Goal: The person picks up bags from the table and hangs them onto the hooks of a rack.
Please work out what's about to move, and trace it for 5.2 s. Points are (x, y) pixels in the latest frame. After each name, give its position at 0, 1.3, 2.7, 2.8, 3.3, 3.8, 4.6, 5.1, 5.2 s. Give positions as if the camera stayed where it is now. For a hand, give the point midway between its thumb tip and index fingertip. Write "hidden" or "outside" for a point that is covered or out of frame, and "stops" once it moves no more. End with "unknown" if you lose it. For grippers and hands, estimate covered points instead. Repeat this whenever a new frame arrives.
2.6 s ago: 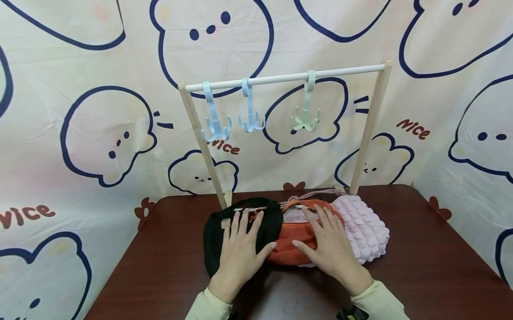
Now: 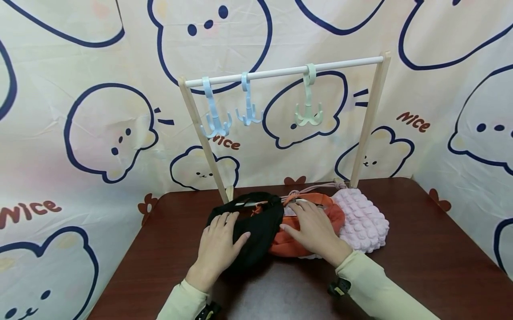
left hand: (238, 223) (222, 216) (218, 210) stops
right hand: (279, 215) (273, 210) (269, 206) (269, 205) (270, 203) (269, 200) (269, 199) (270, 204) (270, 206)

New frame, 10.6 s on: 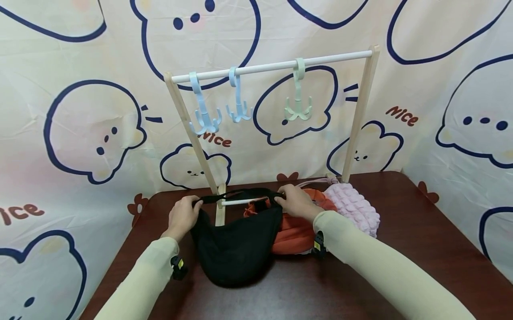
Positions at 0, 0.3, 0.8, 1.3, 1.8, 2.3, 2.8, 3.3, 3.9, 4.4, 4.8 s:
black shoulder bag: (236, 248) (235, 248) (235, 248) (235, 247) (235, 247) (234, 247) (235, 246) (234, 245) (233, 240) (232, 236) (231, 233)
left hand: (197, 201) (195, 201) (193, 197) (191, 195) (189, 192) (189, 191) (188, 189) (187, 186) (184, 183) (183, 179) (181, 177)
right hand: (270, 197) (270, 197) (270, 197) (268, 196) (267, 194) (267, 193) (268, 193) (267, 192) (264, 190) (262, 190) (261, 188)

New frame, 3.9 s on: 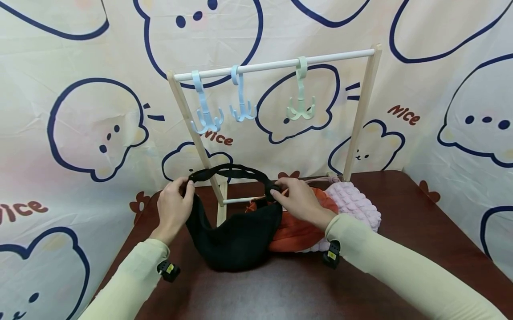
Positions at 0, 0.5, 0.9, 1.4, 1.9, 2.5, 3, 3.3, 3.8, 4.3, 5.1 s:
black shoulder bag: (235, 238) (234, 234) (233, 231) (232, 226) (232, 221) (230, 220) (229, 218) (229, 216) (228, 213) (227, 210) (225, 208)
left hand: (186, 181) (185, 177) (183, 175) (179, 171) (176, 168) (172, 165) (170, 160) (170, 157) (172, 153) (170, 146) (169, 143)
right hand: (266, 188) (263, 188) (262, 186) (262, 181) (265, 176) (264, 173) (262, 166) (261, 165) (260, 156) (258, 150) (252, 145)

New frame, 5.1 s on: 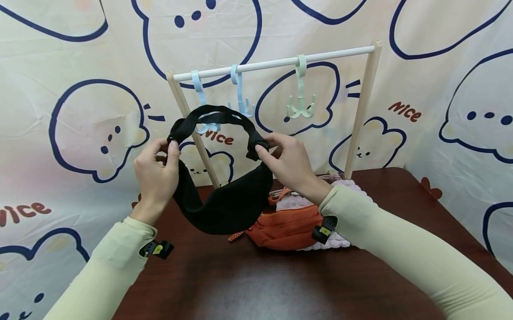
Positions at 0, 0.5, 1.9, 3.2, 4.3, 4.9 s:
black shoulder bag: (225, 207) (224, 207) (224, 206) (230, 211) (231, 215) (231, 218)
left hand: (169, 143) (171, 141) (184, 142) (196, 150) (196, 158) (197, 161)
right hand: (252, 145) (248, 141) (243, 139) (246, 149) (247, 155) (247, 160)

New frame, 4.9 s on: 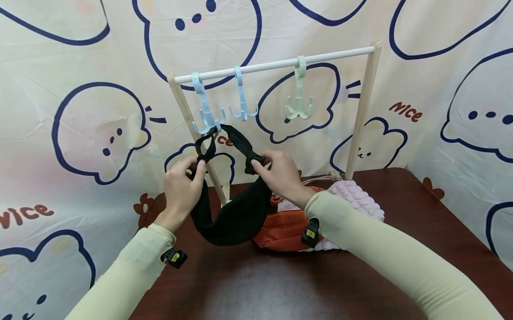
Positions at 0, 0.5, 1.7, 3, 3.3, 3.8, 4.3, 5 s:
right hand: (248, 161) (247, 165) (245, 174) (241, 180) (241, 180) (242, 178) (244, 179) (247, 178)

